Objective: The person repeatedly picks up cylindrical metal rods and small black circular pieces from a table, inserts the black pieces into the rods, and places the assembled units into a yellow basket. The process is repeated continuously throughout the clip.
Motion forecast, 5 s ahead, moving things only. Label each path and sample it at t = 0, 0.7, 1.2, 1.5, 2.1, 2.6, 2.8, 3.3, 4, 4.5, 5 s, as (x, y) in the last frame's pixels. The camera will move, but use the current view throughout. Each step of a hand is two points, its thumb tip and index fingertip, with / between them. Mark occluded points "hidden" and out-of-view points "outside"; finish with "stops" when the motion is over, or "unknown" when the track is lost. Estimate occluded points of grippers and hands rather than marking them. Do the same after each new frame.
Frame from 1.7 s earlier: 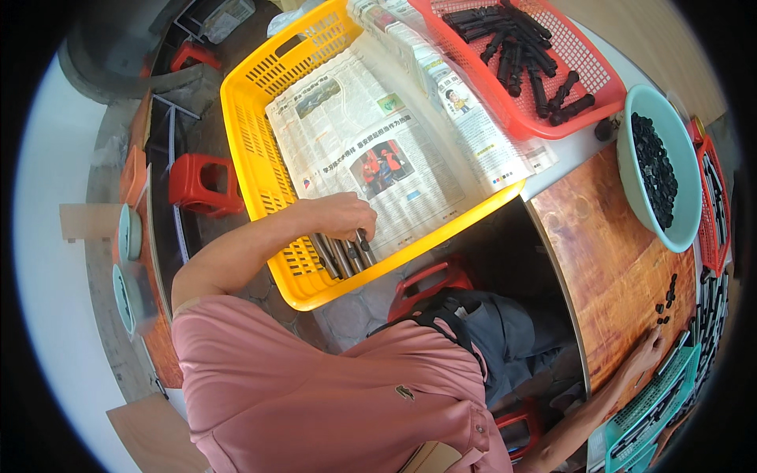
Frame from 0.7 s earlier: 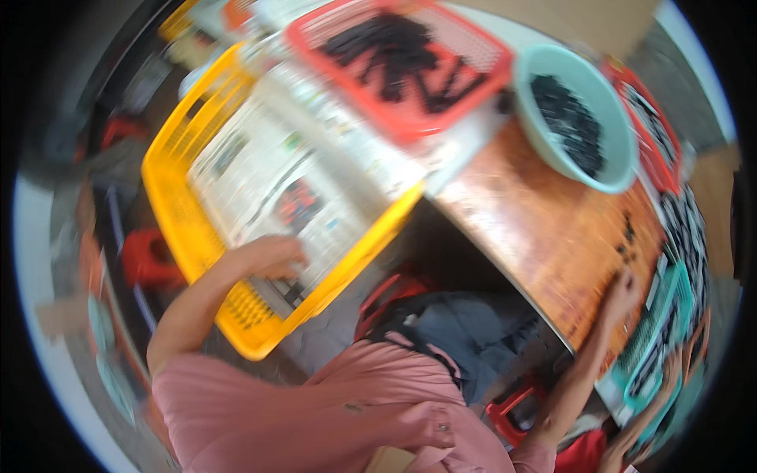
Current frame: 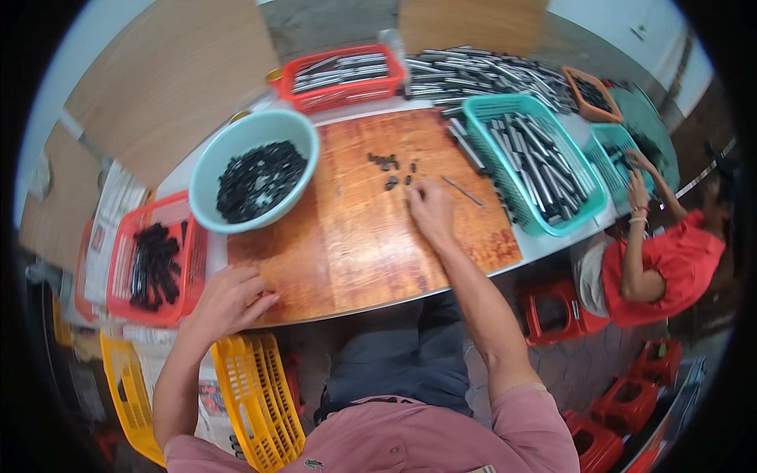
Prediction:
silver metal tube: (466, 149) (466, 149) (461, 145) (412, 154) (386, 173) (361, 167) (363, 167) (374, 171) (387, 179) (393, 184) (394, 186)
small black oval piece: hidden (370, 158) (374, 159) (384, 160) (388, 158) (357, 151) (360, 152) (374, 155) (390, 163) hidden hidden
small black oval cap: (389, 186) (389, 186) (389, 186) (389, 186) (389, 186) (389, 186) (389, 186) (405, 192) (409, 208) (394, 166) (394, 170)
left hand: (272, 296)/(265, 292) (371, 163)/(370, 158) (376, 162)/(377, 163) (381, 161)/(385, 154) (382, 164)/(390, 154) (351, 155)/(363, 152) (356, 156)/(367, 152) (369, 158)/(379, 154) (385, 165)/(395, 157) (393, 171)/(405, 157) (393, 170)/(405, 157)
right hand: (412, 188)/(416, 195) (420, 181)/(423, 182) (470, 159)/(474, 155) (419, 171)/(430, 155) (396, 185)/(402, 176) (408, 182)/(405, 174) (405, 185)/(396, 178) (409, 195)/(408, 188) (417, 213)/(419, 204) (405, 175)/(406, 161) (404, 179)/(404, 166)

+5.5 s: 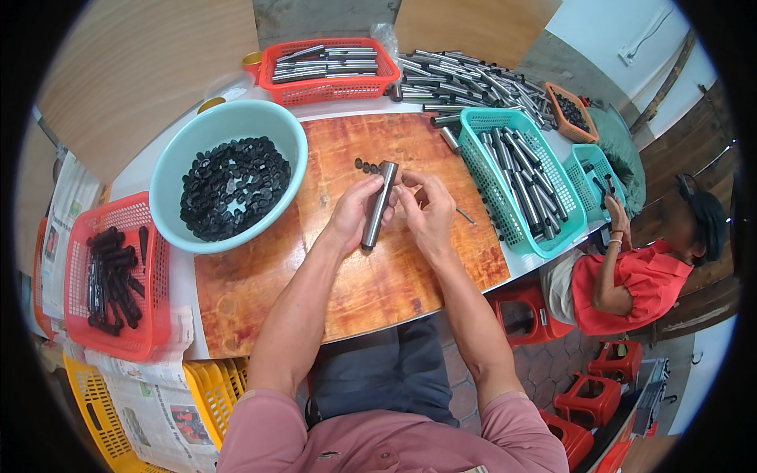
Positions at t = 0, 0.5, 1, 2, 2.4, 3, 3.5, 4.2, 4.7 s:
silver metal tube: (378, 206) (381, 212) (391, 230) (388, 250) (392, 258) (387, 262) (381, 269) (379, 266) (385, 273)
left hand: (380, 177)/(396, 180) (386, 181)/(397, 189) (412, 211)/(417, 211) (380, 262)/(385, 241) (382, 268)/(389, 248) (387, 272)/(391, 254) (386, 276)/(385, 260) (386, 272)/(385, 256) (388, 279)/(388, 265)
right hand: (398, 190)/(404, 174) (402, 195)/(405, 185) (413, 186)/(409, 185) (407, 251)/(399, 234) (413, 262)/(405, 246) (388, 225)/(393, 222) (384, 222)/(396, 213) (382, 217)/(397, 207) (382, 223)/(398, 214)

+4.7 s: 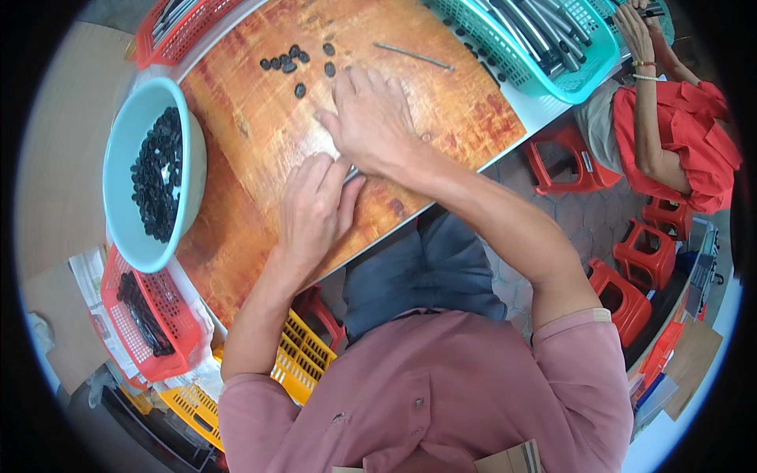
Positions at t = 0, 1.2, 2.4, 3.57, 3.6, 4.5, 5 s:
silver metal tube: (350, 175) (289, 128) (312, 124) (326, 136) (327, 137) (341, 127) (341, 146)
small black oval piece: hidden (279, 106) (300, 101) hidden hidden hidden hidden
small black oval cap: hidden hidden (359, 118) (317, 113) (317, 115) hidden hidden
left hand: (357, 181)/(347, 166) (269, 113)/(294, 99) (288, 109)/(312, 97) (308, 113)/(325, 97) (309, 113)/(326, 98) (347, 132)/(353, 120) (341, 164)/(334, 137)
right hand: (324, 117)/(342, 95) (351, 135)/(352, 130) (368, 124)/(363, 108) (328, 119)/(322, 104) (328, 121)/(321, 105) (353, 92)/(346, 86) (369, 133)/(349, 113)

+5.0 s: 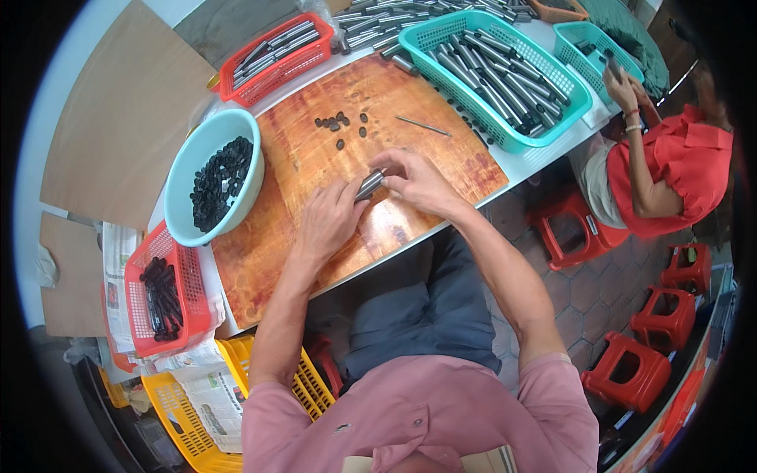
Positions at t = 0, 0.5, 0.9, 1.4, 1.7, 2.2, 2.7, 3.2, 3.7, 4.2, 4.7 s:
silver metal tube: (365, 189) (368, 196) (366, 200) (357, 207) (364, 213) (361, 204) (368, 205) (355, 198) (352, 184) (317, 170) (321, 171)
left hand: (363, 203)/(360, 181) (365, 210)/(363, 188) (368, 211)/(363, 192) (369, 212)/(361, 197) (371, 217)/(364, 203) (369, 210)/(360, 197) (373, 212)/(366, 198) (362, 203)/(353, 189) (355, 190)/(347, 181) (304, 143)/(329, 151) (311, 144)/(333, 154)
right hand: (387, 181)/(374, 166) (392, 191)/(377, 174) (374, 180)/(371, 169) (353, 160)/(359, 153) (353, 164)/(363, 154) (352, 158)/(366, 148) (358, 161)/(371, 150) (348, 154)/(362, 142) (358, 129)/(367, 135) (365, 129)/(370, 146) (362, 135)/(368, 150)

